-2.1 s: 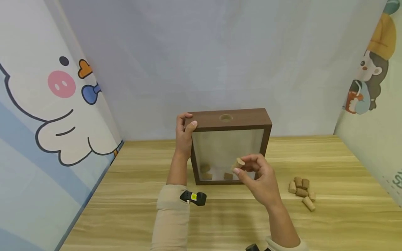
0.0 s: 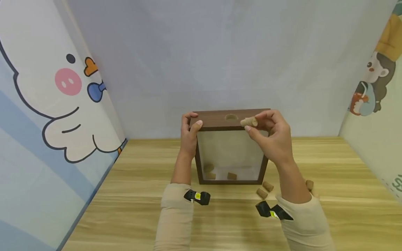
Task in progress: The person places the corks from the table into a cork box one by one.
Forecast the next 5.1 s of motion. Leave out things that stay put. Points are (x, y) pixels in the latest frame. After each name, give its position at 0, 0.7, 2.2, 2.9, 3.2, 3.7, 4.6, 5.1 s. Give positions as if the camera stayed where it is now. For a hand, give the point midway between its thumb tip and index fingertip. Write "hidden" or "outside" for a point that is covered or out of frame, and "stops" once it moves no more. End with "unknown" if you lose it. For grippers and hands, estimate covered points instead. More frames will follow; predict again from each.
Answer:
light tan wine cork: (249, 122) (231, 113) hidden hidden hidden hidden hidden hidden
tan wine cork: (268, 186) (268, 186) (268, 186) (268, 186) (268, 186) (273, 186) (251, 175) (241, 169)
right hand: (246, 124) (229, 113) (267, 180) (261, 181) (260, 182) (266, 183) (246, 173) (237, 167)

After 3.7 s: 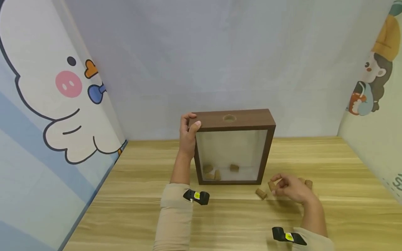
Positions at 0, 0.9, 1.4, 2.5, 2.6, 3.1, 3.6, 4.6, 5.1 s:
tan wine cork: (272, 186) (250, 175) (240, 169) (232, 113) (230, 113) (224, 169) stops
tan wine cork: (261, 194) (261, 194) (261, 194) (261, 194) (261, 194) (261, 194) (261, 194) (256, 193) (238, 179)
right hand: (266, 183) (245, 173) (236, 167) (229, 113) (227, 113) (253, 138) (263, 175) (249, 187) (233, 177)

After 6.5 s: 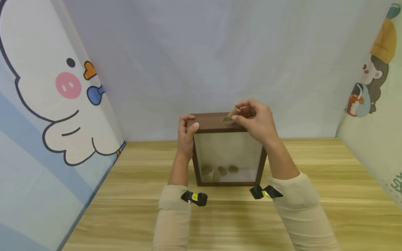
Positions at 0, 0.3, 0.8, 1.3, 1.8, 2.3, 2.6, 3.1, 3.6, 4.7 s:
pale wine cork: (314, 197) (314, 197) (314, 197) (314, 197) (314, 197) (314, 197) (315, 197) (315, 192) (299, 177) (249, 126)
right hand: (230, 113) (229, 113) (255, 141) (279, 165) (306, 180) (307, 188) (305, 188) (307, 184) (290, 168) (244, 127)

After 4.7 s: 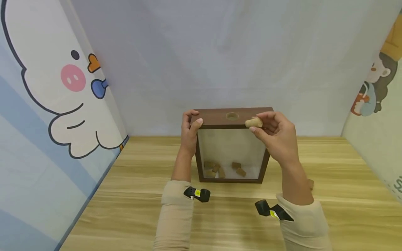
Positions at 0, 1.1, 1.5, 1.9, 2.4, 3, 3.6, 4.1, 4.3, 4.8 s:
pale wine cork: (254, 123) (251, 161) (251, 173) stops
light tan wine cork: (313, 204) (313, 204) (313, 204) (313, 204) (313, 204) (312, 206) (287, 187) (246, 169) (238, 160) (236, 122)
right hand: (250, 123) (243, 124) (268, 144) (287, 158) (298, 181) (304, 198) (278, 180) (242, 165) (235, 158) (231, 121)

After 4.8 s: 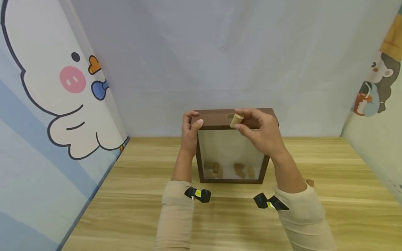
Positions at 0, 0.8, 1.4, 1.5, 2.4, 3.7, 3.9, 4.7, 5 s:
light tan wine cork: (237, 121) (230, 150) (226, 169) stops
brown wine cork: (311, 185) (311, 185) (311, 185) (311, 185) (311, 185) (298, 170) (290, 163) (258, 122) (240, 110)
right hand: (232, 121) (252, 122) (279, 156) (282, 158) (306, 178) (291, 165) (282, 161) (250, 124) (234, 111)

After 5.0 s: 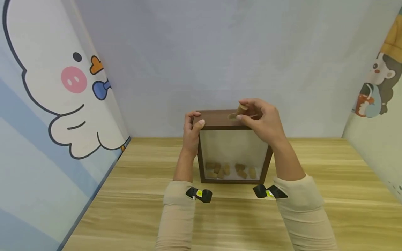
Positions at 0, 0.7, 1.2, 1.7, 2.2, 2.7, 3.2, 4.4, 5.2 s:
brown wine cork: (307, 195) (307, 195) (307, 195) (307, 195) (307, 195) (307, 195) (308, 195) (281, 175) (251, 135)
right hand: (235, 111) (250, 116) (274, 151) (291, 161) (304, 173) (301, 187) (301, 192) (271, 173) (245, 137)

